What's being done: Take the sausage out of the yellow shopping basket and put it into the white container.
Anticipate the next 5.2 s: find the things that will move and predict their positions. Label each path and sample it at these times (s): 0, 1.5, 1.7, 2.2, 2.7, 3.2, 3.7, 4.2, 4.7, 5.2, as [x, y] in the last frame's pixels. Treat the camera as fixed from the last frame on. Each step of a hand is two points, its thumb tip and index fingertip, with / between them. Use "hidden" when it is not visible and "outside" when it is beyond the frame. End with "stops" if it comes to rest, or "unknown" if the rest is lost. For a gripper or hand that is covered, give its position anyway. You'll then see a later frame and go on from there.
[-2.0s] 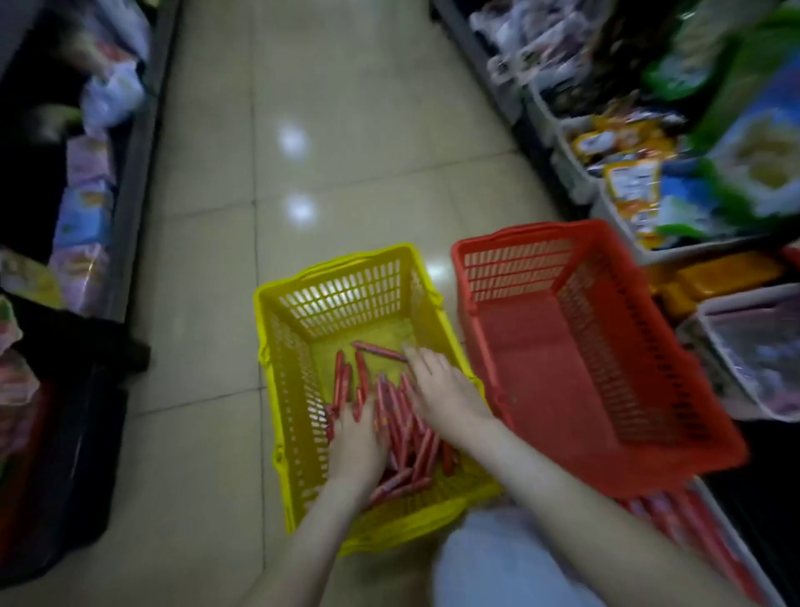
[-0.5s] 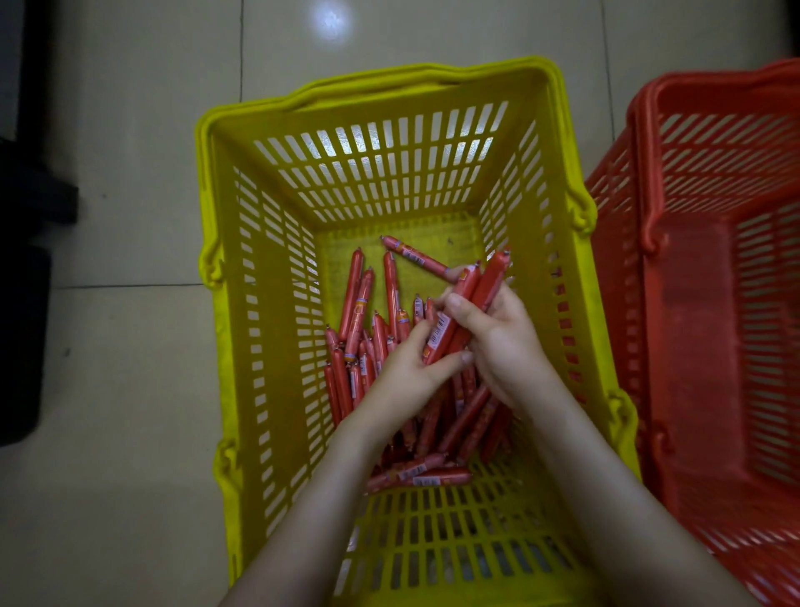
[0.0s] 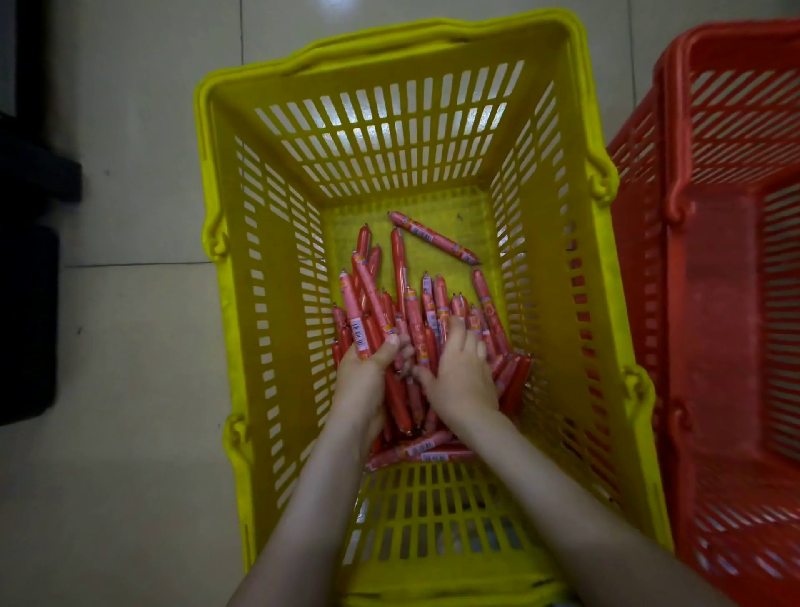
bunch of red sausages: [378, 340] hidden hidden outside outside outside outside outside outside outside

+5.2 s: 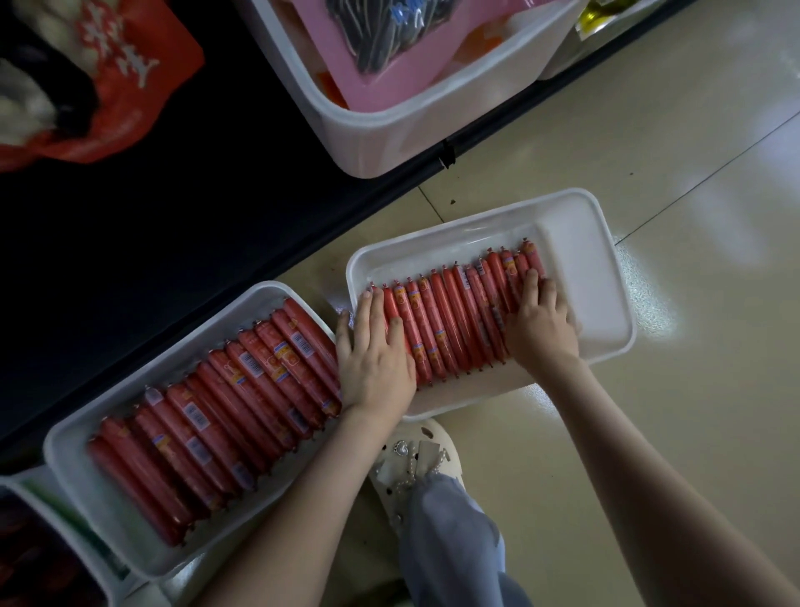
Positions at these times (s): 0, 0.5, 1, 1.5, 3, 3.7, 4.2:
left hand: [399, 348]/[389, 318] outside unknown
right hand: [515, 310]/[537, 266] outside unknown

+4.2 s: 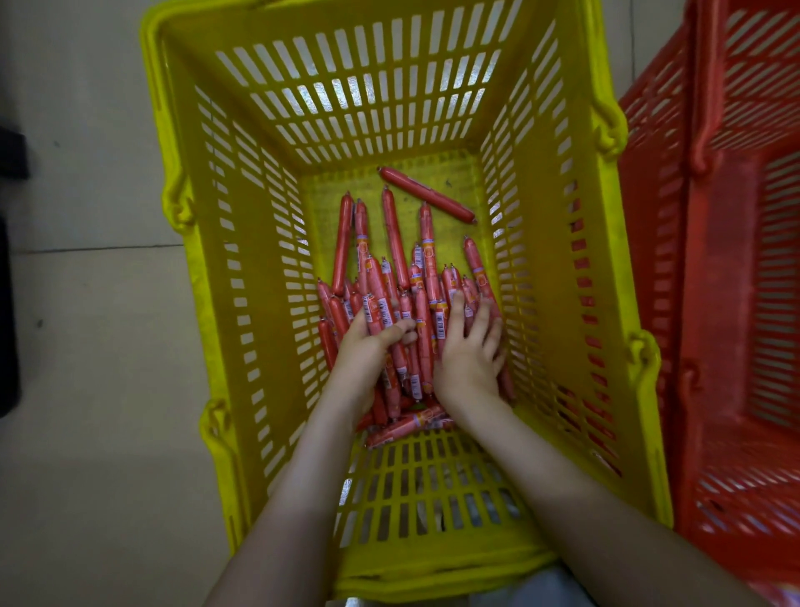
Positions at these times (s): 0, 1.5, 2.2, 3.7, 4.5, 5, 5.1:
bunch of red sausages: [385, 335] [393, 333] hidden outside outside outside outside
bunch of red sausages: [469, 328] [465, 308] hidden outside outside stops
right hand: [444, 362]/[461, 285] [445, 300]/[445, 284] unknown

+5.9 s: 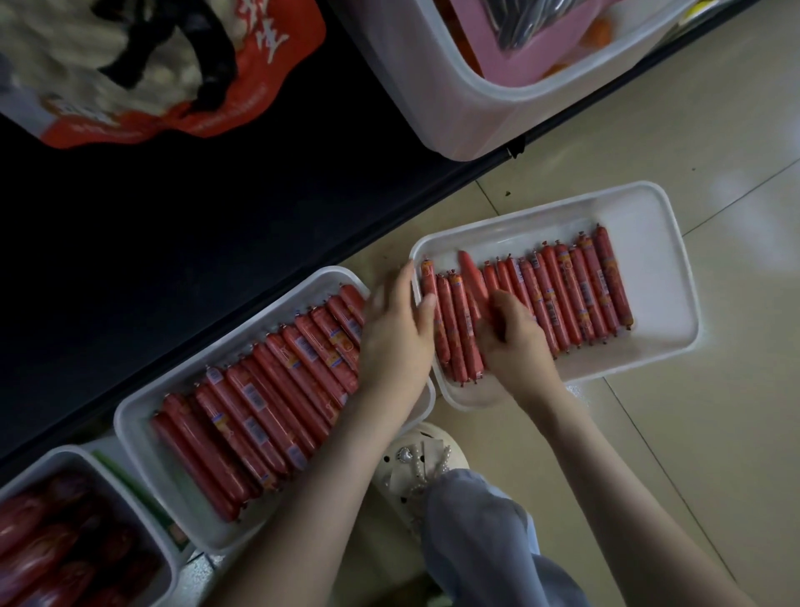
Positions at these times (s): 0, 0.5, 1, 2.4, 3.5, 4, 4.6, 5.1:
bunch of red sausages: [481, 298] [470, 327] stops
left hand: [431, 296]/[410, 263] [432, 322]/[414, 275] [399, 344]/[398, 296] outside outside outside outside outside
right hand: [482, 324]/[483, 296] [429, 315]/[425, 265] [449, 356]/[443, 298] outside outside outside outside outside

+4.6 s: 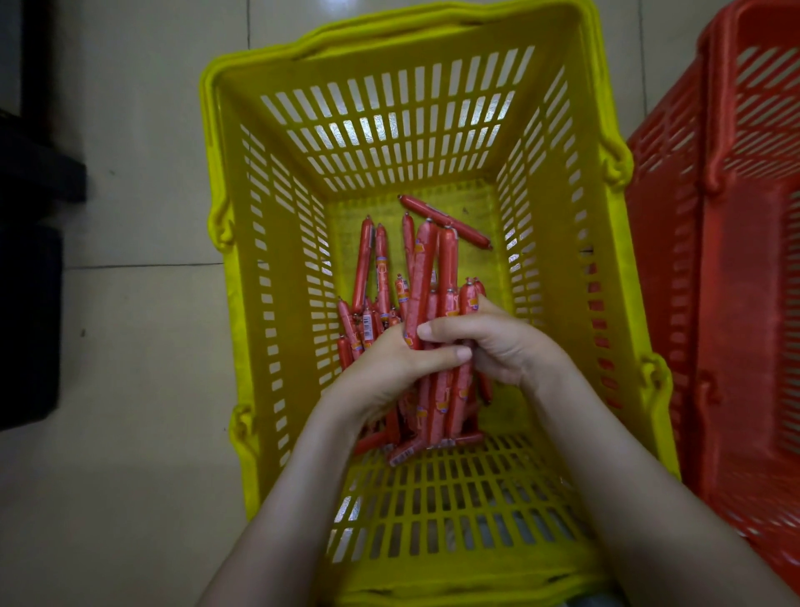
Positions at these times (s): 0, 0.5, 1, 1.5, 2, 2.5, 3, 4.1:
bunch of red sausages: [440, 332] [408, 336] [403, 345] [405, 338] hidden hidden outside outside
small bunch of red sausages: hidden [470, 345] [461, 343] [466, 338] hidden hidden outside outside
left hand: [470, 354]/[473, 320] [433, 341]/[433, 332] [430, 345]/[426, 335] [432, 342]/[431, 328] unknown
right hand: [415, 343]/[402, 316] [455, 308]/[504, 276] [445, 355]/[459, 335] [441, 343]/[452, 321] unknown

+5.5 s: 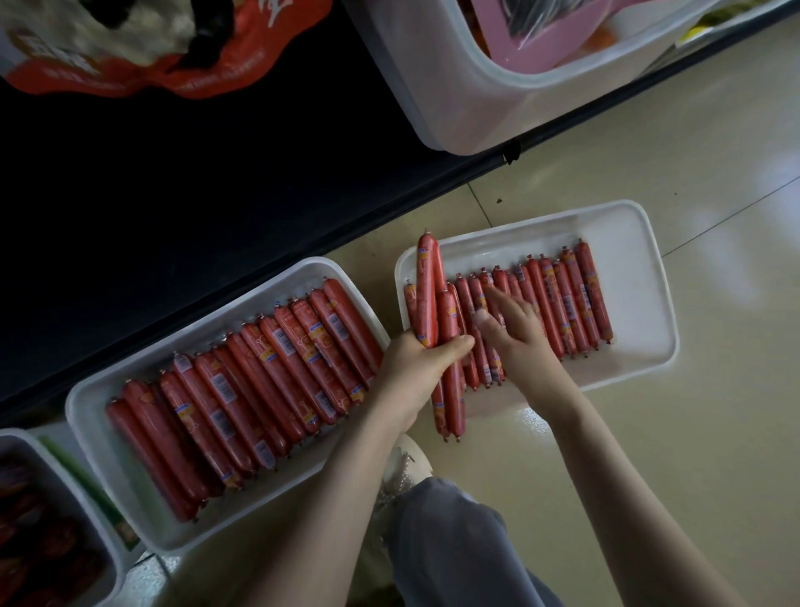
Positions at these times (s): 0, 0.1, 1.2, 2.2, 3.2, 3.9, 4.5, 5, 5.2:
bunch of red sausages: [440, 335] [457, 337] [447, 331] [559, 319] [550, 313] hidden hidden hidden hidden
left hand: [478, 339]/[472, 333] [489, 343]/[481, 329] [461, 330]/[462, 324] [476, 333]/[456, 294] [430, 343]/[428, 308] unknown
right hand: [472, 317]/[468, 298] [458, 326]/[443, 319] [553, 336]/[557, 323] [554, 318]/[554, 320] [534, 318]/[551, 277] unknown

